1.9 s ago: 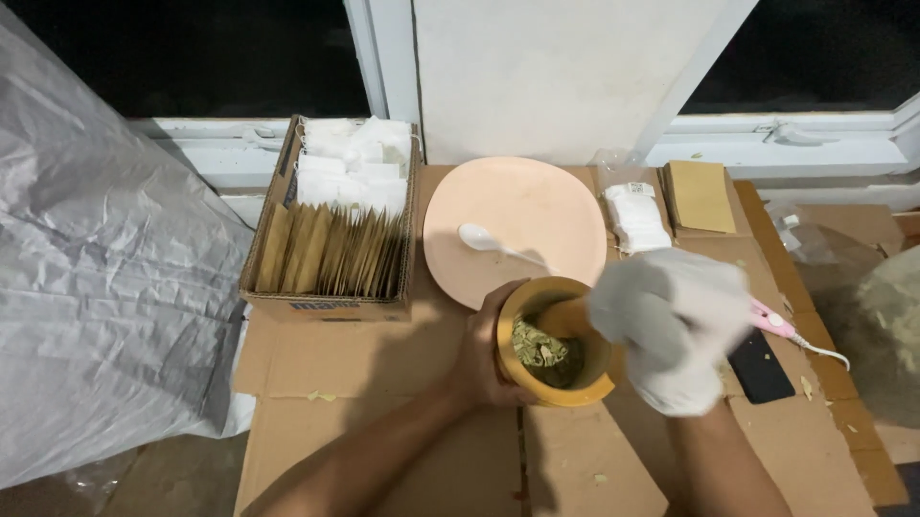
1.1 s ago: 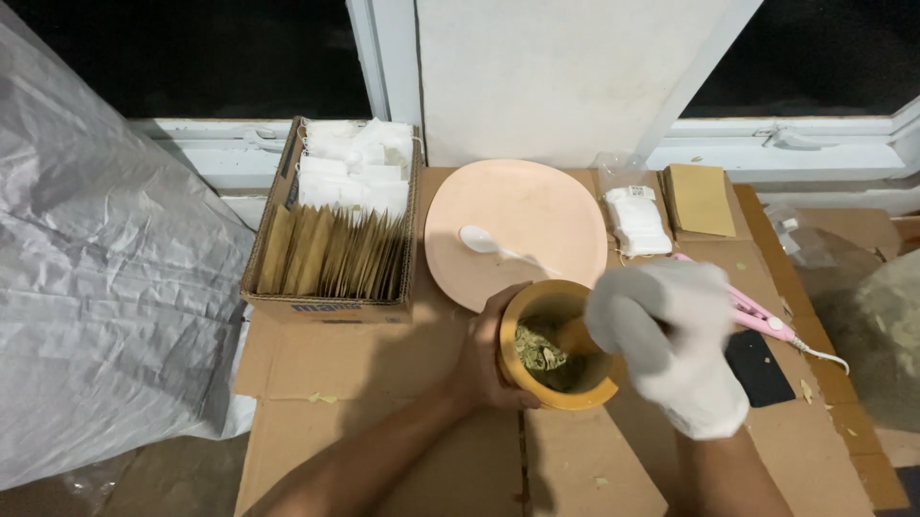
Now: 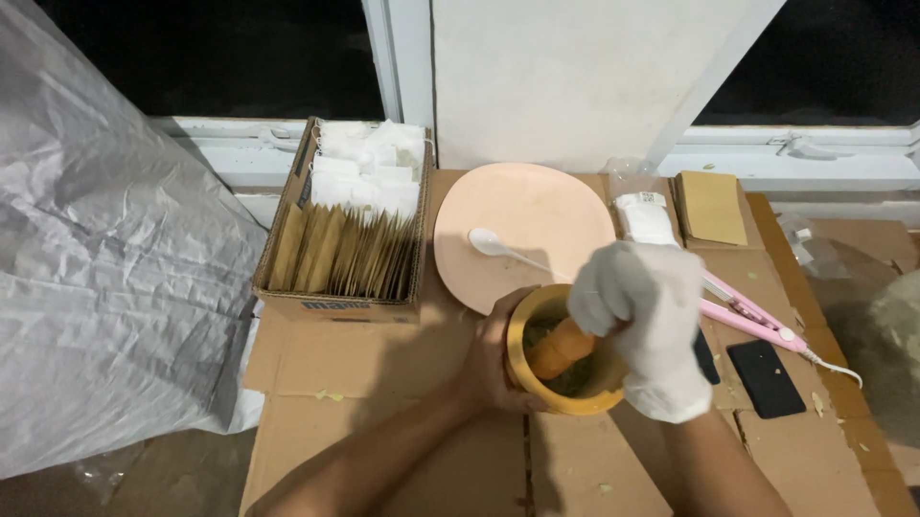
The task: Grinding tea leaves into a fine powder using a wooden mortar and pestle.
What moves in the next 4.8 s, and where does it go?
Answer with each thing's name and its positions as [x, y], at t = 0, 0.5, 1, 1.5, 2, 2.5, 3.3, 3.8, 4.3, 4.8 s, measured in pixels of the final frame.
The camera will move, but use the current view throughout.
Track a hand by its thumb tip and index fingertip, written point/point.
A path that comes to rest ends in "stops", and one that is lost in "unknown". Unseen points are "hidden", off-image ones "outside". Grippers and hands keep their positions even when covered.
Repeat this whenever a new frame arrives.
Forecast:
wooden pestle: [569, 342] [565, 338] [572, 335] [570, 328] [588, 327] [583, 331] [586, 324] [582, 333] [574, 351] [564, 349]
right hand: [620, 246]/[618, 317] [601, 258]/[626, 322] [628, 276]/[647, 334] [628, 277]/[644, 347] [627, 256]/[645, 330] [644, 299]/[680, 335] [626, 309]/[633, 365] [605, 305]/[604, 351] [600, 287]/[616, 340] [563, 282]/[574, 339]

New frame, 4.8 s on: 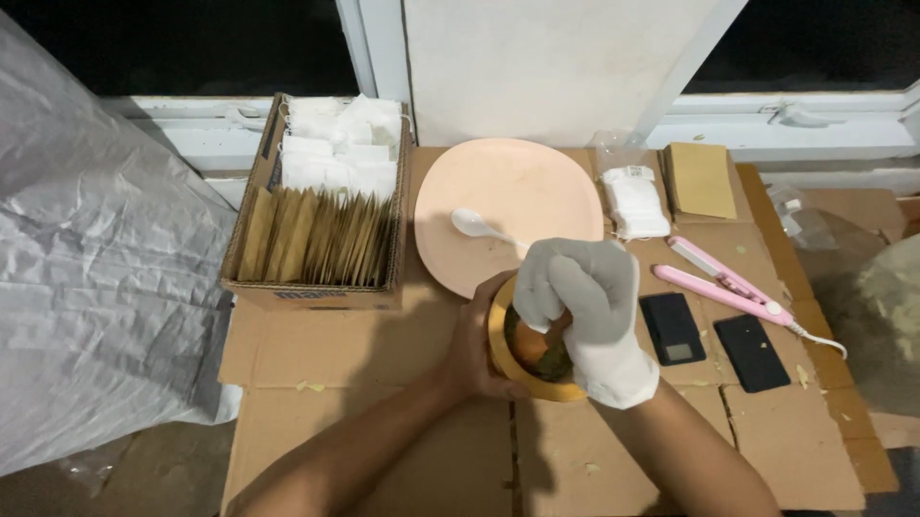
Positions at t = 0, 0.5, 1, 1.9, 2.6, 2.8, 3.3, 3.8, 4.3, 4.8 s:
wooden pestle: [538, 336] [535, 333] [529, 333] [517, 331] [529, 336] [526, 333] [531, 335] [521, 339] [522, 337] [525, 325]
right hand: [535, 265]/[548, 325] [556, 251]/[564, 315] [514, 288]/[536, 356] [540, 280]/[566, 341] [560, 290]/[581, 353] [542, 275]/[553, 335] [555, 260]/[561, 318] [562, 283]/[593, 333] [549, 275]/[563, 332] [542, 255]/[567, 317]

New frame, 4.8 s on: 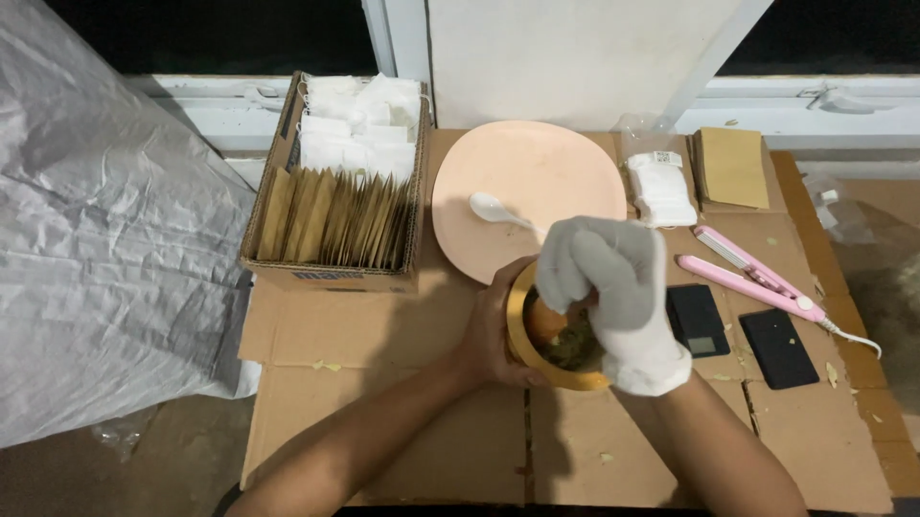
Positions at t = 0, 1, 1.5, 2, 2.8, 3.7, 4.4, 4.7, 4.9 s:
wooden pestle: [551, 314] [580, 308] [568, 315] [572, 323] [566, 321] [561, 301] [567, 310] [585, 311] [605, 312]
left hand: [546, 387]/[533, 249] [541, 386]/[535, 251] [544, 387]/[533, 250] [545, 393]/[533, 252] [538, 393]/[533, 253] [548, 390]/[535, 246] [560, 398]/[534, 248] [574, 398]/[538, 251] [569, 397]/[533, 254]
right hand: [572, 243]/[595, 308] [563, 238]/[582, 300] [576, 216]/[592, 276] [584, 225]/[601, 272] [604, 225]/[623, 275] [592, 247]/[612, 311] [630, 228]/[643, 283] [621, 256]/[637, 322] [643, 214]/[684, 272]

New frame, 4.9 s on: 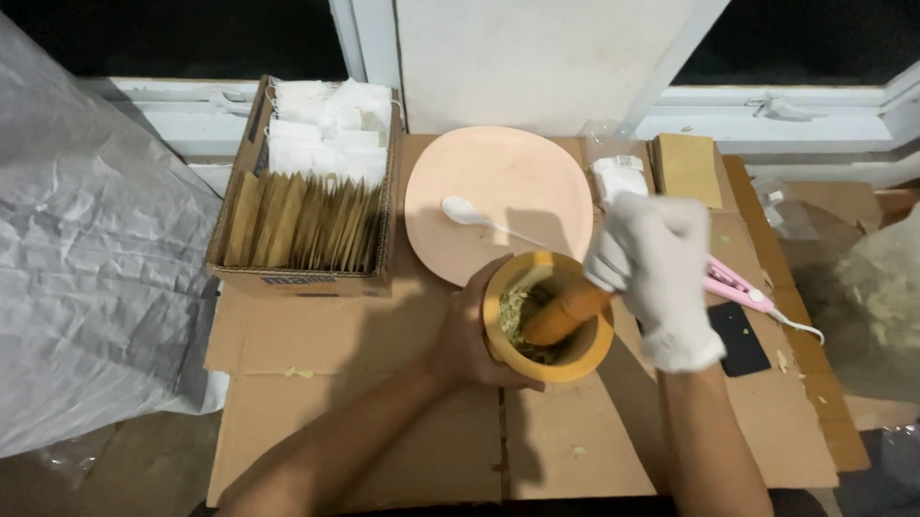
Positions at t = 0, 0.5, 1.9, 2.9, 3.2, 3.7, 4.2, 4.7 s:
wooden pestle: [574, 306] [550, 310] [548, 308] [542, 344] [507, 342] [542, 302] [572, 347] [531, 336]
left hand: [542, 391]/[506, 253] [549, 389]/[509, 249] [550, 389]/[502, 261] [548, 394]/[506, 254] [535, 380]/[511, 274] [548, 395]/[507, 263] stops
right hand: [607, 212]/[645, 265] [592, 221]/[604, 303] [500, 207]/[537, 255] [541, 379]/[577, 435] [463, 321]/[519, 350] [497, 203]/[540, 243] [651, 285]/[662, 355] [548, 363]/[568, 416]

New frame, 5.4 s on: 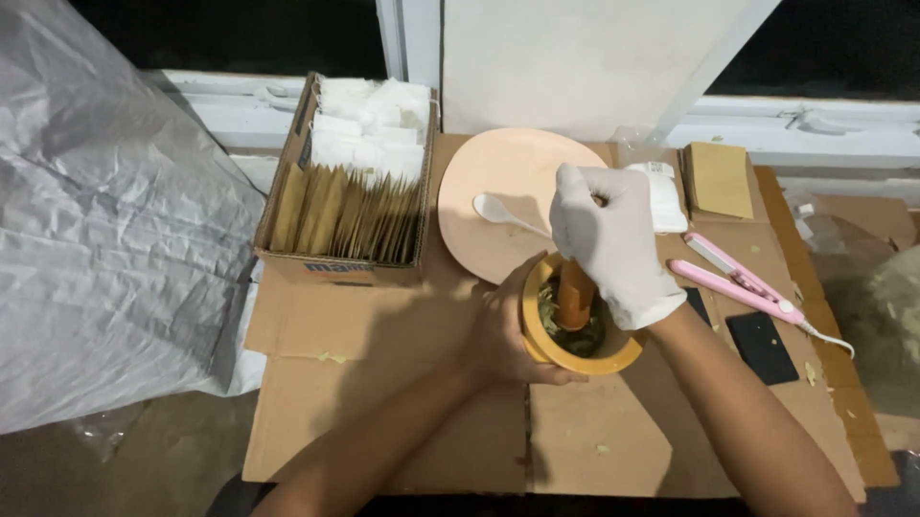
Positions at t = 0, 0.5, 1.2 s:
wooden pestle: [578, 283] [600, 293] [591, 344]
right hand: [555, 172]/[565, 243] [621, 178]/[653, 230] [645, 389]/[681, 412]

